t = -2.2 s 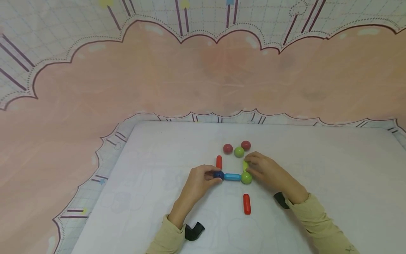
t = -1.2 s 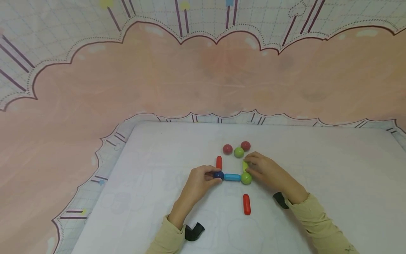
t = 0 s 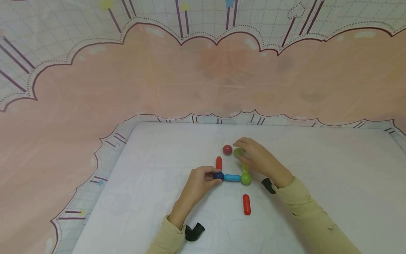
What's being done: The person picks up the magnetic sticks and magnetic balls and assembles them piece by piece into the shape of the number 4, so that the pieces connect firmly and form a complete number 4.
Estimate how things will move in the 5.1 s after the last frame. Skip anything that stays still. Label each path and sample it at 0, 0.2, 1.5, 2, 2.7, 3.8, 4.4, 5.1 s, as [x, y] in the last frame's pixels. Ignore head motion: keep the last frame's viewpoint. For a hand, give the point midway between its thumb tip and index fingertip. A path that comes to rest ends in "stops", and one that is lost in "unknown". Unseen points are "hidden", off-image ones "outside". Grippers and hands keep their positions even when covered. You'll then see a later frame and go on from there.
right hand: [230, 152] [228, 152] [222, 151] [222, 151] [220, 150] [215, 152] [215, 152] [223, 149]

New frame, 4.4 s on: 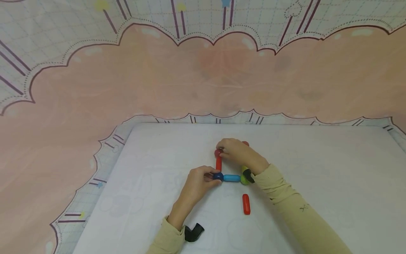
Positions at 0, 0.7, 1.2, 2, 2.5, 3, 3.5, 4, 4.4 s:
left hand: [216, 178] [215, 178] [218, 174] [238, 177] [241, 179] stops
right hand: [214, 152] [222, 149] [229, 149] [233, 153] stops

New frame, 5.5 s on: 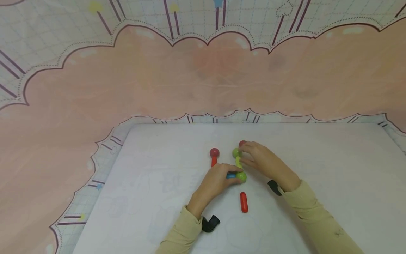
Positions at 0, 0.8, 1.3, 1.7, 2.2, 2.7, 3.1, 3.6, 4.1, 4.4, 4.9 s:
red magnetic stick: [244, 202] [244, 202] [244, 202] [244, 202] [244, 202] [243, 202] [244, 202] [244, 197] [244, 194] stops
right hand: [235, 158] [244, 171] [245, 181] [246, 187] [242, 198] [238, 203] [239, 203] [239, 198] [239, 194] stops

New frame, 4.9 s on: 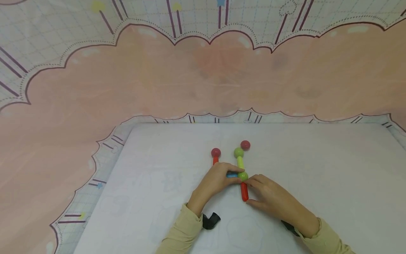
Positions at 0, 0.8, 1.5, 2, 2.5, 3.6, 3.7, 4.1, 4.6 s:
right hand: [242, 192] [241, 192] [246, 180] [246, 169] [244, 161] [241, 148] stops

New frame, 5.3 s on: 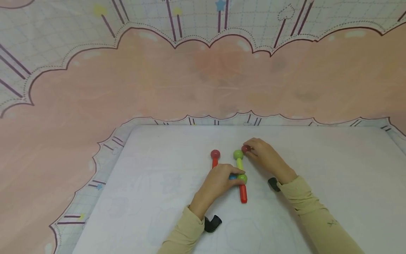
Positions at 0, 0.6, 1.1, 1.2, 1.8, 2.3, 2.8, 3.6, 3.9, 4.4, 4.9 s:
red magnetic ball: [246, 149] [249, 150] [250, 154] [251, 155] [253, 165] [253, 172] [251, 181] [246, 198] [245, 201] stops
right hand: [241, 149] [245, 150] [245, 155] [245, 156] [249, 167] [249, 174] [247, 183] [241, 201] [240, 204] stops

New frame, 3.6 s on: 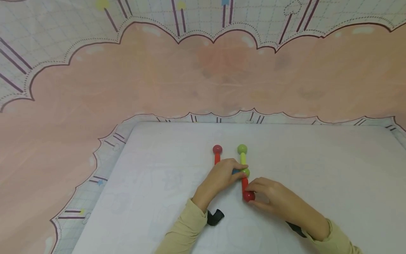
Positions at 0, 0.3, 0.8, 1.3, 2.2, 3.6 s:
left hand: [243, 171] [243, 172] [243, 171] [243, 171] [243, 172] [229, 163]
right hand: [244, 199] [242, 202] [242, 204] [243, 205] [242, 203] [246, 180]

